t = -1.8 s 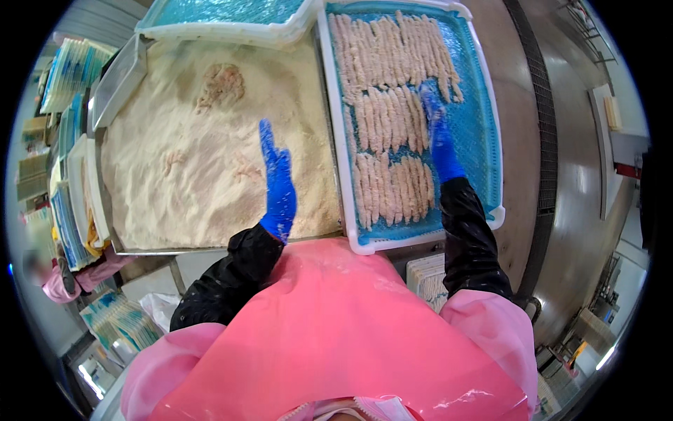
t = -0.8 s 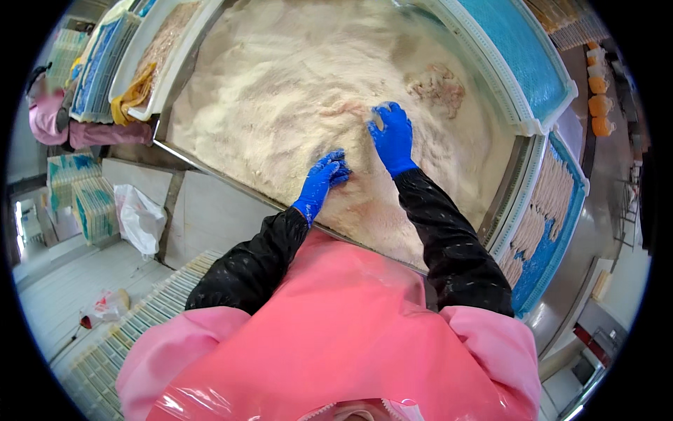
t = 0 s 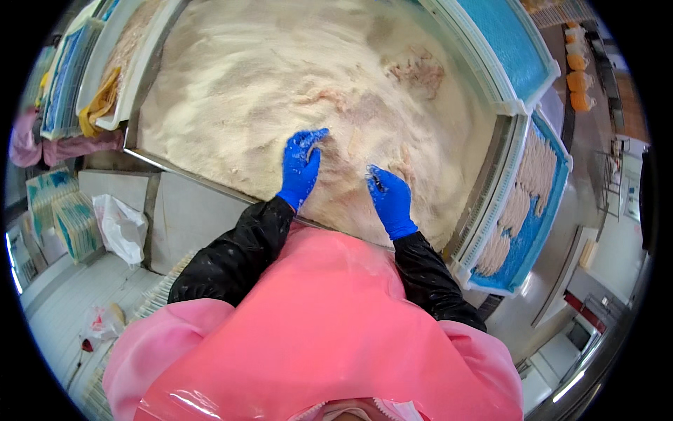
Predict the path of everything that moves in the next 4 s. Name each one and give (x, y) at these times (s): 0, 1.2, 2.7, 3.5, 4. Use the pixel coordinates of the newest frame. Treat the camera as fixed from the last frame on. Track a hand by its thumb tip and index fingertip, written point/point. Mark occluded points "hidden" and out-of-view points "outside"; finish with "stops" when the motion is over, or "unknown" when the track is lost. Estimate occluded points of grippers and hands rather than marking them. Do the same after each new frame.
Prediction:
breaded meat strip: (363, 163) (424, 168) (404, 181) (429, 200) (503, 201)
left hand: (318, 148)/(321, 133) (343, 129)/(356, 125) (394, 174)/(415, 168) (429, 178)/(435, 155) (504, 204)/(501, 175)
right hand: (371, 181)/(372, 169) (423, 173)/(419, 162) (402, 197)/(416, 167) (450, 196)/(445, 164) (513, 230)/(513, 200)

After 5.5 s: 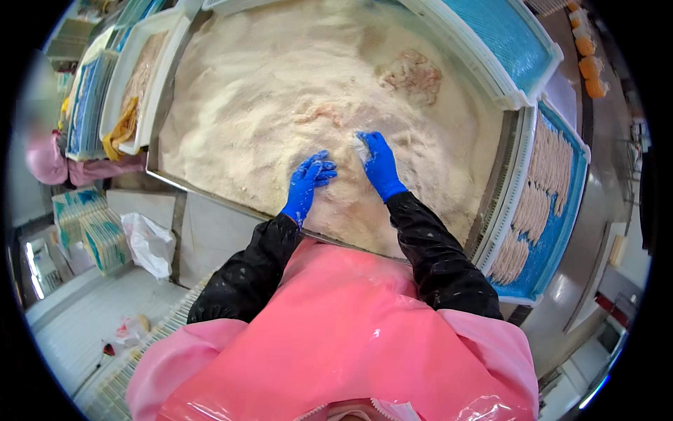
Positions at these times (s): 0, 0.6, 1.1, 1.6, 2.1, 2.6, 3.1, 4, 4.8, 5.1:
breaded meat strip: (328, 112) (316, 103) (361, 84) (378, 170) (365, 163) (351, 155) (360, 169) (399, 182) (478, 213) (518, 232)
left hand: (320, 162)/(326, 152) (327, 164)/(338, 159) (326, 161)/(338, 158) (339, 164)/(349, 150) (358, 146)/(378, 146) (358, 155)/(363, 143) (353, 150)/(368, 140) (406, 172)/(402, 147) (488, 209)/(487, 178) (526, 225)/(522, 191)
right hand: (362, 146)/(361, 129) (308, 108)/(306, 97) (369, 79)/(364, 70) (390, 192)/(378, 180) (366, 163)/(378, 143) (401, 149)/(404, 142) (413, 202)/(419, 192) (397, 212)/(404, 206) (487, 210)/(487, 178) (524, 238)/(531, 206)

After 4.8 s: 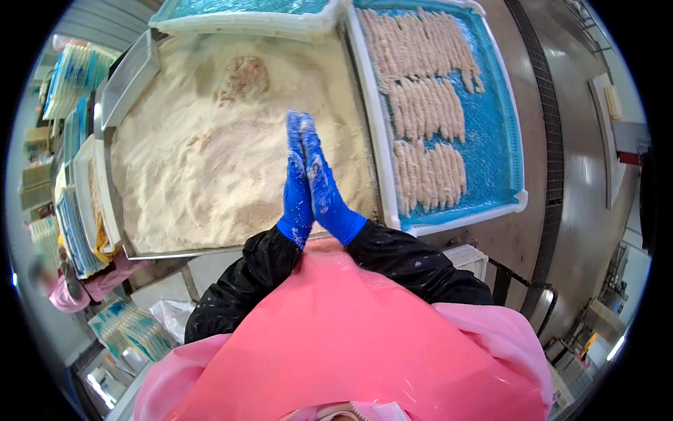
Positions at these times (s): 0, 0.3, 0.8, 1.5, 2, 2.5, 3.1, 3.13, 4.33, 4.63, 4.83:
breaded meat strip: (305, 158) (356, 146) (475, 112) (466, 109) stops
short breaded meat strip: hidden hidden hidden hidden (218, 132) (253, 168) hidden hidden (478, 97) (469, 86) (470, 80)
left hand: (291, 150)/(298, 119) (345, 134)/(340, 101) (375, 123)/(360, 101) (238, 190)/(231, 177) (225, 194)/(233, 183) (233, 195)/(239, 184) (244, 151)/(258, 140) (245, 153)/(259, 141) (250, 166)/(266, 164) stops
right hand: (304, 150)/(306, 118) (362, 148)/(363, 106) (492, 110)/(475, 89) (263, 138)/(252, 128) (216, 138)/(218, 126) (263, 169)/(266, 171) (268, 157)/(265, 139) (263, 161)/(261, 142) (481, 104)/(484, 99) (476, 98)/(474, 91) (481, 113)/(480, 111)

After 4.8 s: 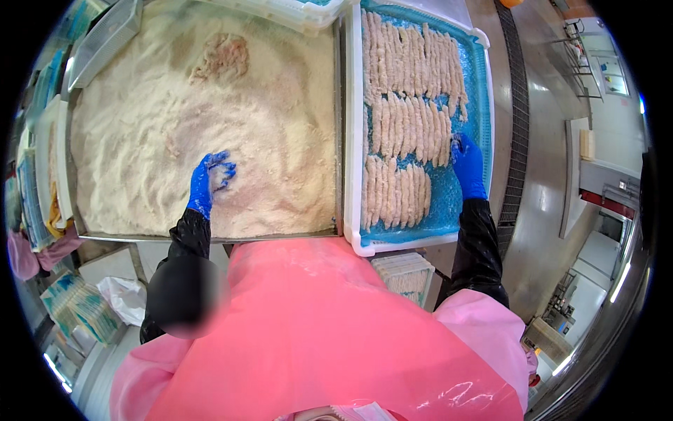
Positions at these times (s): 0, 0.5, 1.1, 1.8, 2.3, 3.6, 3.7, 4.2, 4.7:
breaded meat strip: (170, 140) (170, 140) (181, 150) (151, 173) (134, 189) (149, 173) (156, 174) (167, 172) (167, 171)
left hand: (211, 155)/(228, 154) (205, 167)/(216, 162) (164, 181)/(166, 169) (166, 153)/(187, 138) (130, 187)/(137, 172) (148, 159)/(161, 150) (152, 158)/(168, 150) (163, 156)/(182, 152) (164, 155)/(182, 151)
right hand: (456, 140)/(456, 136) (228, 134)/(228, 116) (198, 166)/(206, 159) (182, 163)/(181, 142) (170, 169)/(151, 151) (237, 126)/(239, 120) (249, 113)/(251, 101) (238, 86)/(243, 81) (241, 96)/(240, 85)

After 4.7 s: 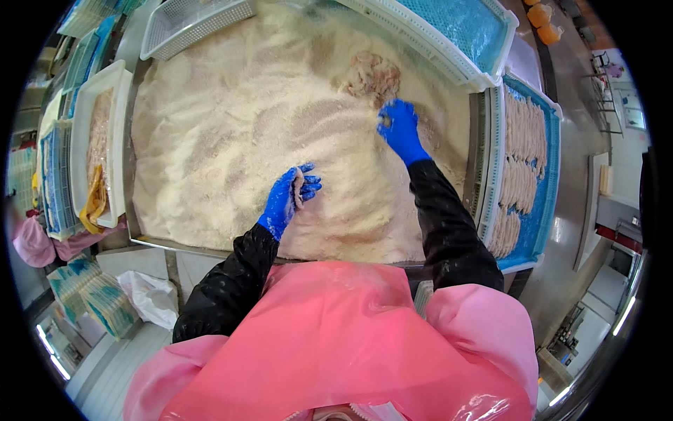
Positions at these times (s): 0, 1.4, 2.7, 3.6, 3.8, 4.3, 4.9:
breaded meat strip: (299, 187) (321, 194) (442, 207) (538, 204) (529, 196) (536, 193) (536, 193)
small raw meat piece: (385, 118) (395, 179) hidden hidden hidden hidden hidden
left hand: (293, 168)/(309, 167) (311, 178)/(328, 165) (442, 191)/(442, 162) (522, 210)/(515, 180) (473, 195)/(460, 169) (370, 224)/(379, 193) (342, 204)/(346, 187)
right hand: (380, 124)/(382, 113) (404, 181)/(409, 173) (473, 214)/(460, 173) (554, 208)/(545, 185) (545, 192)/(537, 176) (451, 143)/(448, 123) (386, 96)/(392, 94)

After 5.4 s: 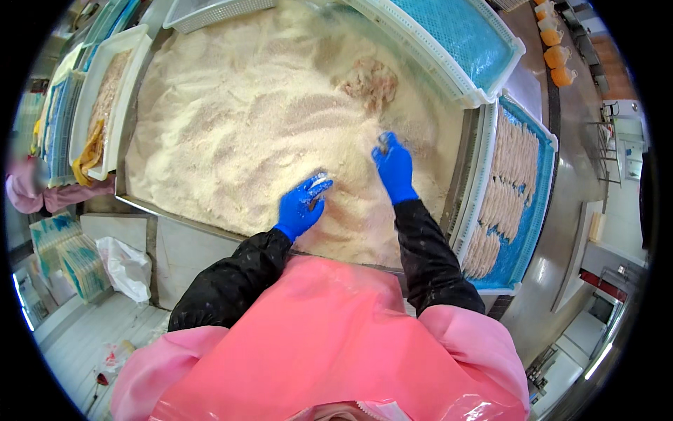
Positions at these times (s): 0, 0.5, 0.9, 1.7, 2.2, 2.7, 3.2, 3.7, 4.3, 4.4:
breaded meat strip: (382, 137) (362, 180) (366, 188) (341, 180) (347, 180) (379, 169) (387, 192) (488, 216) (521, 225) (519, 222)
left hand: (322, 197)/(331, 182) (320, 193)/(329, 179) (363, 175)/(358, 163) (335, 158)/(340, 142) (347, 161)/(346, 138) (372, 179)/(376, 157) (384, 184)/(392, 159) (499, 226)/(497, 191) (429, 202)/(419, 171) (414, 208)/(407, 174)
right hand: (374, 148)/(380, 141) (369, 191)/(372, 177) (373, 205)/(375, 196) (353, 198)/(358, 182) (352, 200)/(354, 196) (396, 193)/(397, 156) (407, 195)/(411, 161) (494, 227)/(490, 201) (533, 226)/(527, 209) (537, 222)/(532, 206)

